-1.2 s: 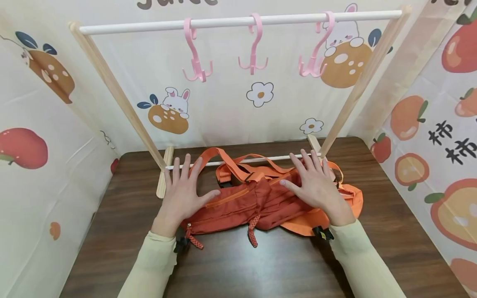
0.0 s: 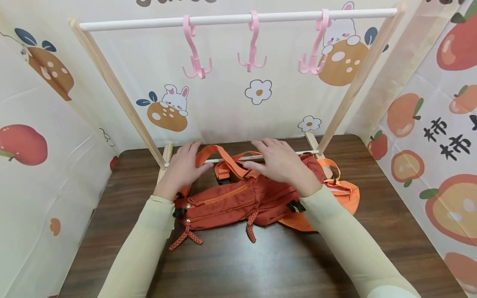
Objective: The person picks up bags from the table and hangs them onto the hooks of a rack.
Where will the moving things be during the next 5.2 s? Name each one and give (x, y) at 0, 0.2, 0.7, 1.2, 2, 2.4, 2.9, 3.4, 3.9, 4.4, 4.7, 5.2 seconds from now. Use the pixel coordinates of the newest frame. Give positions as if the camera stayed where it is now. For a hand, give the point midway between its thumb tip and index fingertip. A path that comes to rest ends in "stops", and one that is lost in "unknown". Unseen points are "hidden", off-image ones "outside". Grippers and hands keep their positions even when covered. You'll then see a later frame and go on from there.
left hand: (206, 152) (205, 150) (208, 148) (208, 154) (205, 145) (205, 140) (204, 138) (200, 135) (196, 128) (189, 132) (181, 134) (182, 132)
right hand: (249, 154) (239, 156) (229, 158) (229, 159) (225, 147) (219, 140) (216, 139) (217, 137) (216, 132) (219, 130) (224, 128) (227, 131)

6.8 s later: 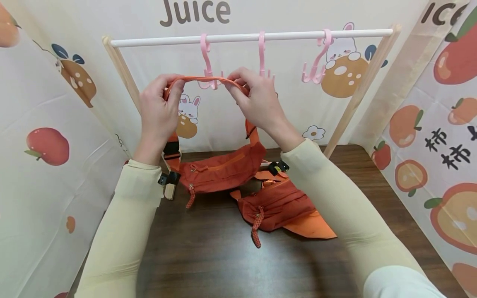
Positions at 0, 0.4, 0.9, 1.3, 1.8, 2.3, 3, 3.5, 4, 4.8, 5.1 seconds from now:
rust-red waist bag: (221, 171) (220, 166) (219, 164) (219, 165) (217, 167) (212, 166) (213, 165) (208, 162) stops
left hand: (184, 77) (182, 68) (187, 69) (189, 77) (185, 93) (182, 129) (181, 166) (176, 168) (173, 170) (187, 167) (215, 175)
right hand: (225, 82) (222, 75) (223, 80) (223, 84) (228, 106) (233, 128) (240, 137) (235, 138) (245, 144) (252, 168) (251, 172)

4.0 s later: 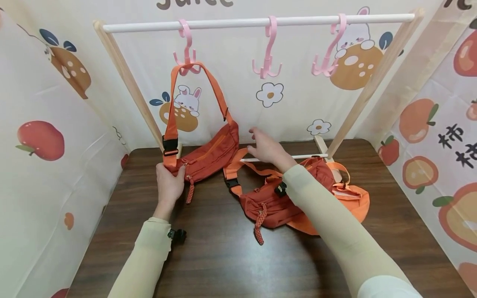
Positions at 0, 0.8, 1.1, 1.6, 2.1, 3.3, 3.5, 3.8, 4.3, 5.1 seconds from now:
rust-red waist bag: (279, 203) (279, 203) (279, 203) (279, 203) (282, 202) (282, 200) (282, 200) (280, 200) (275, 200) (273, 195)
left hand: (173, 165) (188, 163) (217, 171) (227, 171) (229, 167) (251, 147) (249, 146) (246, 144) (240, 141) (227, 140)
right hand: (248, 139) (255, 164) (254, 168) (260, 162) (266, 155) (258, 142) (257, 142) (256, 144) (265, 145) (280, 129)

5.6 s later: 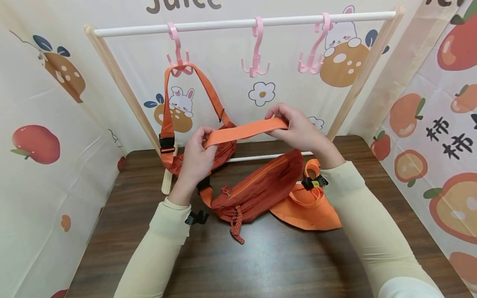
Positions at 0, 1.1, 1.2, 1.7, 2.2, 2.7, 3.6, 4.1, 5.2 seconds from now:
rust-red waist bag: (259, 189) (253, 189) (253, 189) (246, 184) (252, 170) (255, 160) (257, 143) (257, 145) (255, 148)
left hand: (217, 136) (234, 120) (235, 118) (232, 107) (231, 100) (235, 86) (238, 65) (236, 69) (231, 89)
right hand: (268, 125) (242, 122) (239, 123) (245, 110) (258, 97) (272, 69) (277, 47) (273, 55) (265, 74)

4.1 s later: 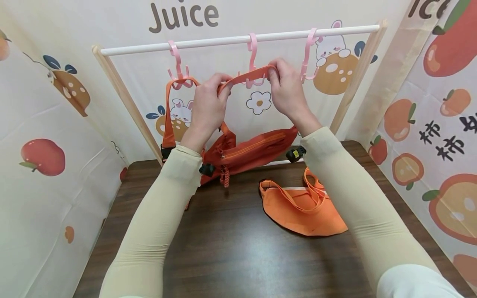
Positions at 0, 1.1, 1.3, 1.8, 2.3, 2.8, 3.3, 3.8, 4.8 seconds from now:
left hand: (233, 80) (228, 99) (227, 104) (226, 117) (229, 124) (231, 127) (231, 133) (230, 138) (221, 155)
right hand: (267, 67) (260, 84) (261, 88) (261, 96) (266, 98) (271, 98) (278, 102) (283, 110) (288, 160)

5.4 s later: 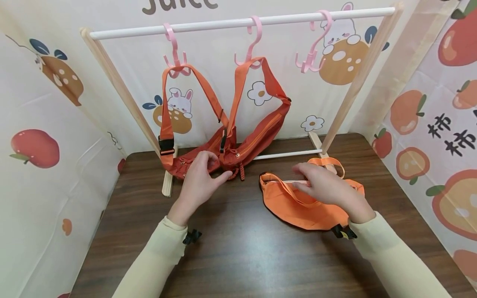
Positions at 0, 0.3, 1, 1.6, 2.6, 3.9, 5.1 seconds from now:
bright orange waist bag: (311, 206) (311, 206) (312, 204) (312, 204) (310, 212) (295, 211) (301, 212)
left hand: (224, 167) (231, 174) (248, 186) (258, 186) (275, 166) (246, 157) (281, 135)
right hand: (294, 179) (294, 189) (296, 202) (303, 185) (282, 171) (303, 142) (287, 135)

